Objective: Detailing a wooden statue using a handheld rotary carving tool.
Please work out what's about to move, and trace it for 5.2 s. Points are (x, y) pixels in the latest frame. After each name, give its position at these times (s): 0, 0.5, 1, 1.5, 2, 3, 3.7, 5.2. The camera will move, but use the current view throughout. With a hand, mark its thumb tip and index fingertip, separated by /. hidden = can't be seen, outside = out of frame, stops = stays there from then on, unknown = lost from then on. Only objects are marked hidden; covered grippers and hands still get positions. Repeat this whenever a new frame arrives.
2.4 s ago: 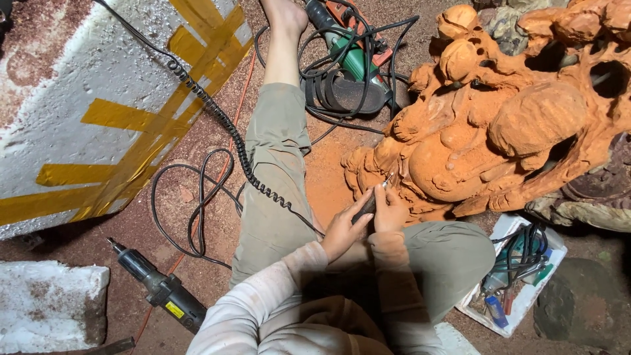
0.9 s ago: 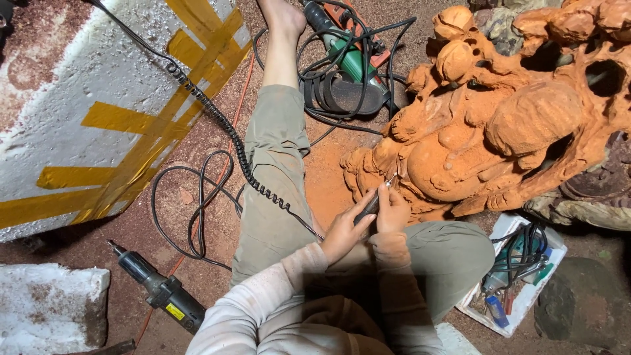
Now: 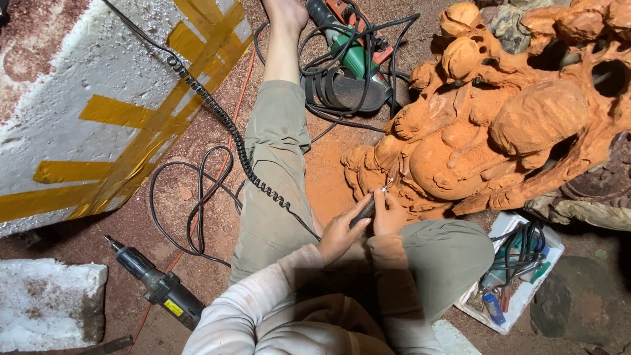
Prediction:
slim black rotary carving tool with coiled cord: (366, 210) (363, 204) (363, 203) (364, 204) (365, 207) (343, 197) (341, 192) (340, 191)
left hand: (368, 220)/(371, 193) (365, 214)/(367, 187) (366, 215)/(367, 189) (366, 217)/(367, 191) (366, 218)/(368, 193) (355, 212)/(340, 182) stops
right hand: (376, 187)/(372, 192) (374, 185)/(371, 190) (374, 185)/(371, 192) (375, 184)/(373, 191) (374, 187)/(373, 194) (377, 205)/(384, 184) (364, 210)/(372, 189) (360, 211)/(365, 192)

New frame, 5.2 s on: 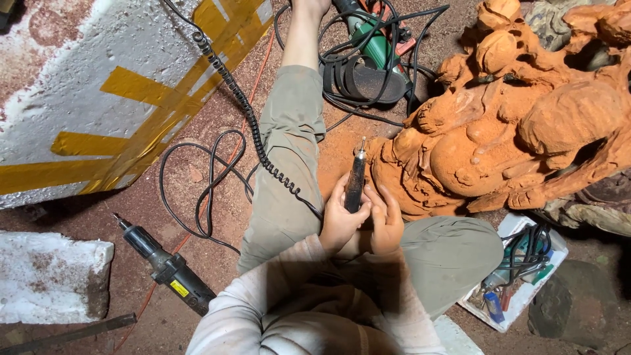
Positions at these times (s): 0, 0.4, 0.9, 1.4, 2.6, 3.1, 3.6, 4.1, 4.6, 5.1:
slim black rotary carving tool with coiled cord: (355, 183) (355, 183) (362, 200) (376, 196) (381, 196) (380, 196) (382, 195) (383, 194) (382, 194) (410, 230)
left hand: (370, 205)/(353, 172) (366, 203)/(352, 168) (366, 213)/(367, 184) (375, 205)/(383, 182) (376, 207)/(386, 184) (381, 206)/(388, 181) (383, 204)/(389, 180) (384, 206)/(389, 180) (384, 207)/(389, 180) (417, 234)/(403, 197)
right hand: (374, 205)/(380, 186) (378, 205)/(378, 183) (381, 194)/(377, 183) (390, 184)/(388, 185) (393, 183)/(389, 183) (391, 182)/(389, 183) (397, 181)/(394, 181) (397, 180)/(396, 180) (392, 181)/(391, 183) (409, 194)/(413, 204)

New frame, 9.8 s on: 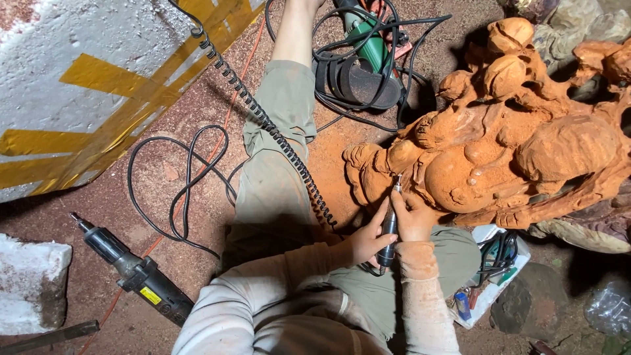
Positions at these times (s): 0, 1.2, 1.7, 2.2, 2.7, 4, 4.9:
slim black rotary carving tool with coiled cord: (389, 227) (383, 222) (369, 192) (367, 187) (365, 187) (368, 199) (372, 220)
left hand: (397, 235)/(388, 197) (389, 232)/(384, 194) (376, 204)/(382, 175) (373, 201)/(382, 173) (366, 200)/(377, 174) (372, 215)/(381, 187) (381, 221)/(374, 193)
right hand: (393, 195)/(394, 199) (388, 191)/(386, 197) (384, 177)/(382, 176) (382, 175)/(380, 175) (377, 176)/(375, 177) (380, 185)/(373, 188) (379, 183)/(376, 190)

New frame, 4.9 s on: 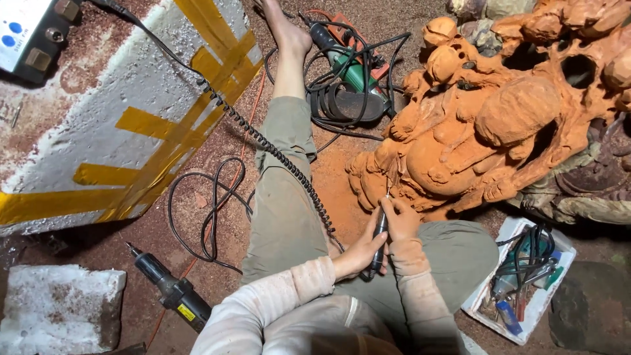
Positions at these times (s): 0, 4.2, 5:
slim black rotary carving tool with coiled cord: (380, 235) (365, 193) (378, 221)
left hand: (384, 232)/(376, 207) (365, 208)/(365, 183) (375, 221)/(376, 198)
right hand: (383, 199)/(383, 207) (374, 176)/(373, 179) (384, 196)/(384, 204)

